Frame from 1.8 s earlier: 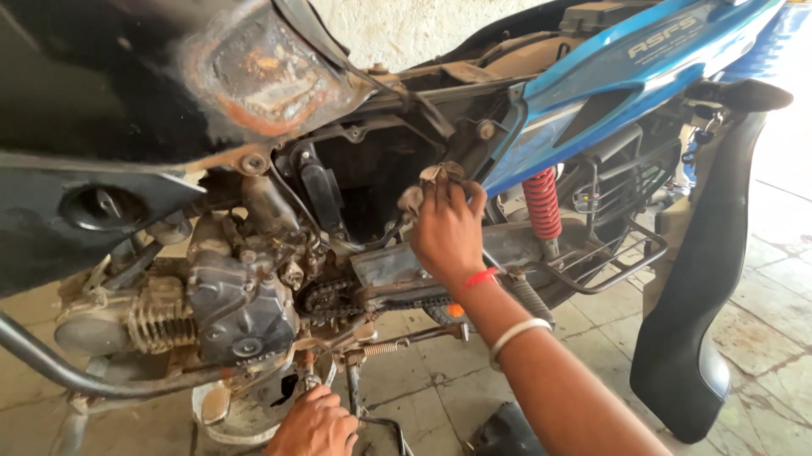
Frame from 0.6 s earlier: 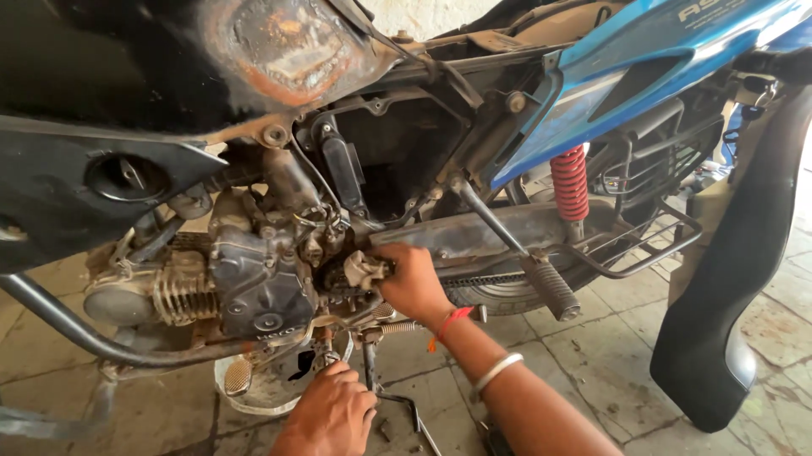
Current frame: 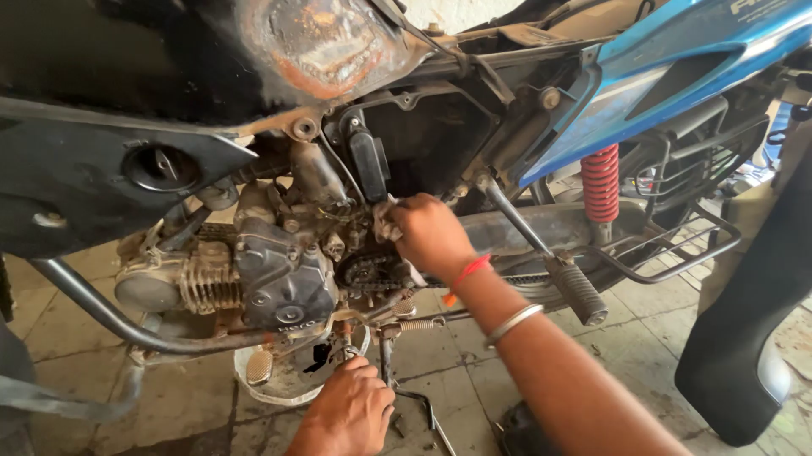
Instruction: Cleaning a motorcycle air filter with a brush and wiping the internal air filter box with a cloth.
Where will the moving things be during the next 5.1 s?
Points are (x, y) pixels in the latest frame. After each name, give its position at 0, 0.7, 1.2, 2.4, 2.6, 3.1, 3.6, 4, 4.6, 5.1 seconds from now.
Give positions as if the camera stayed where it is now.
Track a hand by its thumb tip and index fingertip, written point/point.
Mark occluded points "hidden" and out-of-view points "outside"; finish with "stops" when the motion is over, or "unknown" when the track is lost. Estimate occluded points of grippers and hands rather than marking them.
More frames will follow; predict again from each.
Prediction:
dirty beige cloth: (387, 222) (361, 208) (454, 342) (609, 422) (566, 397) (632, 297) (567, 282) (420, 339) (517, 281) (563, 237)
black plastic air filter cover: (520, 433) (520, 433) (520, 433) (559, 436) outside outside hidden hidden hidden outside
left hand: (392, 413)/(378, 415) (395, 413)/(382, 416) (399, 414)/(386, 417) (426, 415)/(403, 401) (462, 373)/(434, 360) (527, 336)/(510, 374) (433, 281)/(448, 327) (407, 265)/(428, 308) (442, 289)/(435, 348) (472, 313)/(446, 373)
right hand: (398, 229)/(390, 212) (369, 229)/(363, 207) (463, 336)/(455, 337) (591, 421)/(604, 417) (556, 410)/(562, 391) (600, 352)/(593, 308) (567, 316)/(594, 265) (481, 375)/(446, 346) (512, 311)/(532, 262) (576, 241)/(569, 242)

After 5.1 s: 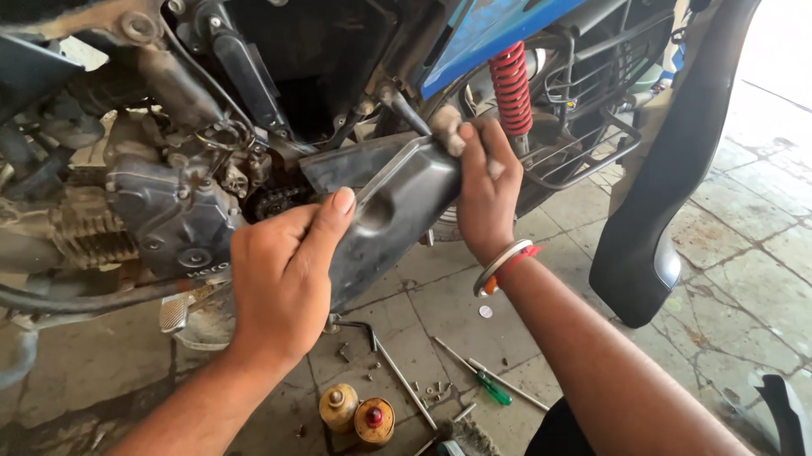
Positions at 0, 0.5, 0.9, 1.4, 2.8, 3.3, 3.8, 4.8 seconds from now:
dirty beige cloth: (450, 129) (386, 166) (357, 165) (385, 119) (442, 156) (345, 166) (299, 237) (344, 177)
black plastic air filter cover: (387, 215) (374, 258) (337, 248) (360, 238) (388, 256) (331, 274) (345, 206) (303, 196)
left hand: (342, 193)/(332, 260) (343, 185)/(336, 262) (280, 154)/(298, 247) (273, 170)/(355, 242) (373, 188)/(385, 254) (291, 169)/(348, 186) (267, 147)/(317, 166) (239, 123)/(293, 129)
right hand: (462, 131)/(458, 135) (404, 180)/(408, 165) (345, 207)/(355, 191) (385, 144)/(396, 134) (449, 115)/(430, 152) (374, 211)/(364, 183) (321, 310)/(317, 296) (334, 235)/(327, 205)

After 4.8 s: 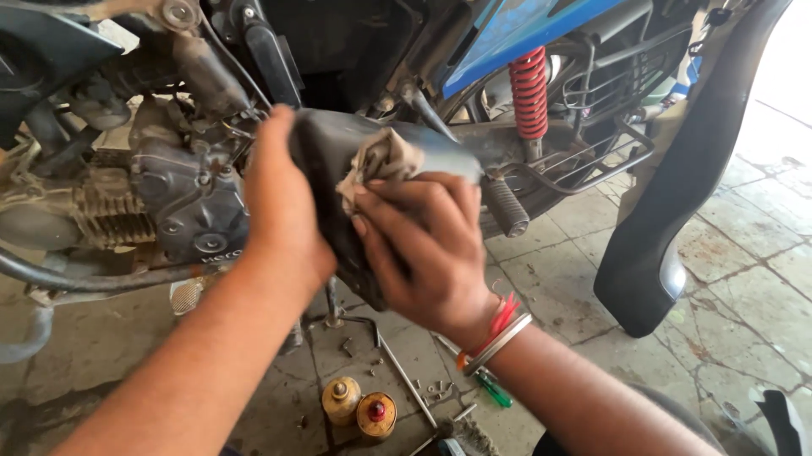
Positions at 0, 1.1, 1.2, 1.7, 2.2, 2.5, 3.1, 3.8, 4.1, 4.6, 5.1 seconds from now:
dirty beige cloth: (379, 165) (358, 231) (374, 241) (396, 228) (401, 212) (400, 235) (407, 235) (382, 223) (398, 242) (431, 161) (451, 203)
black plastic air filter cover: (349, 177) (356, 167) (338, 171) (349, 172) (358, 192) (340, 181) (344, 176) (321, 173) (339, 180) (342, 181) (286, 131)
left hand: (277, 107)/(327, 117) (260, 133)/(305, 136) (236, 128)/(286, 124) (288, 131)/(342, 139) (336, 156)/(379, 165) (287, 144)/(320, 157) (237, 133)/(278, 136) (268, 141)/(300, 146) (228, 123)/(268, 121) (239, 131)/(282, 125) (128, 92)/(213, 62)
right hand: (365, 222)/(362, 191) (380, 266)/(348, 236) (379, 268)/(365, 234) (376, 233)/(401, 195) (382, 219)/(412, 180) (383, 246)/(403, 211) (386, 263)/(407, 219) (362, 254)/(376, 217) (384, 265)/(396, 228) (446, 194)/(461, 139) (475, 224)/(471, 205)

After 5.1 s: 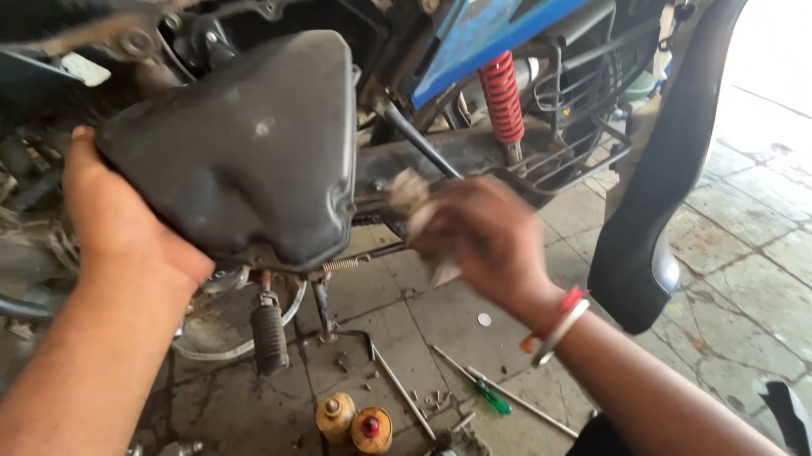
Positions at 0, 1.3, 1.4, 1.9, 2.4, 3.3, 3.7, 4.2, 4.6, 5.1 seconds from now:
dirty beige cloth: (417, 210) (377, 217) (350, 237) (430, 172) (385, 210) (430, 227) (450, 229) (454, 188) (626, 126) (549, 277)
black plastic air filter cover: (247, 152) (344, 230) (382, 190) (378, 228) (371, 264) (384, 226) (416, 251) (414, 283) (428, 246) (463, 300)
left hand: (82, 125)/(165, 89) (317, 175)/(318, 234) (316, 174)/(327, 235) (315, 182)/(313, 251) (360, 202)/(358, 246) (313, 183)/(313, 106) (268, 139)/(236, 184) (453, 244)/(406, 198) (392, 175)/(462, 213) (461, 202)/(487, 260)
right hand: (443, 229)/(436, 211) (392, 238)/(396, 207) (377, 264)/(373, 232) (457, 202)/(447, 171) (411, 233)/(405, 209) (403, 215)/(406, 193) (432, 198)/(432, 187) (470, 155)/(442, 165) (666, 99)/(635, 84) (578, 300)/(595, 265)

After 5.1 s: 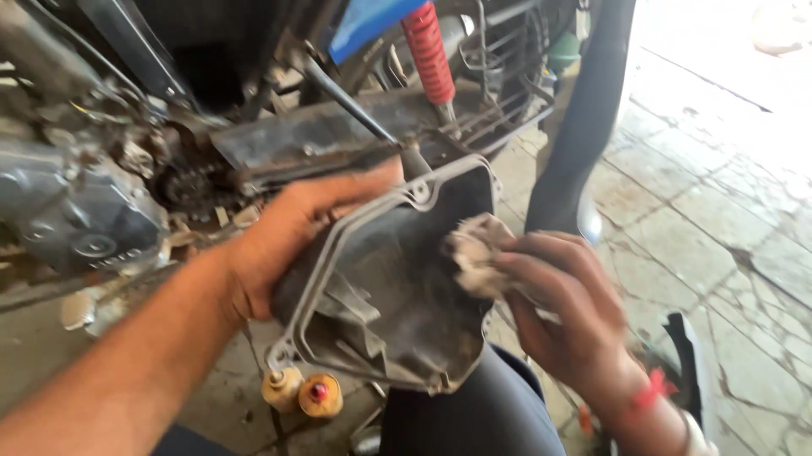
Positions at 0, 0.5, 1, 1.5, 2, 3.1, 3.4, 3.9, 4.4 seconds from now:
dirty beige cloth: (481, 255) (450, 257) (413, 345) (439, 305) (409, 329) (400, 355) (446, 389) (449, 305) (461, 377)
black plastic air filter cover: (393, 285) (427, 330) (447, 287) (472, 271) (490, 289) (495, 299) (494, 287) (504, 276) (505, 290)
left hand: (383, 179)/(420, 241) (382, 279)/(413, 233) (388, 253)/(425, 194) (396, 256)/(443, 203) (435, 263)/(464, 204) (425, 267)/(482, 205) (434, 264)/(486, 209) (427, 260)/(484, 205) (421, 257)/(485, 207)
right hand: (510, 276)/(524, 240) (490, 268)/(464, 240) (459, 355)/(425, 321) (454, 299)/(435, 270) (414, 335)/(400, 312) (390, 374)/(383, 338) (475, 387)/(446, 384) (460, 333)/(449, 300) (461, 395)/(439, 370)

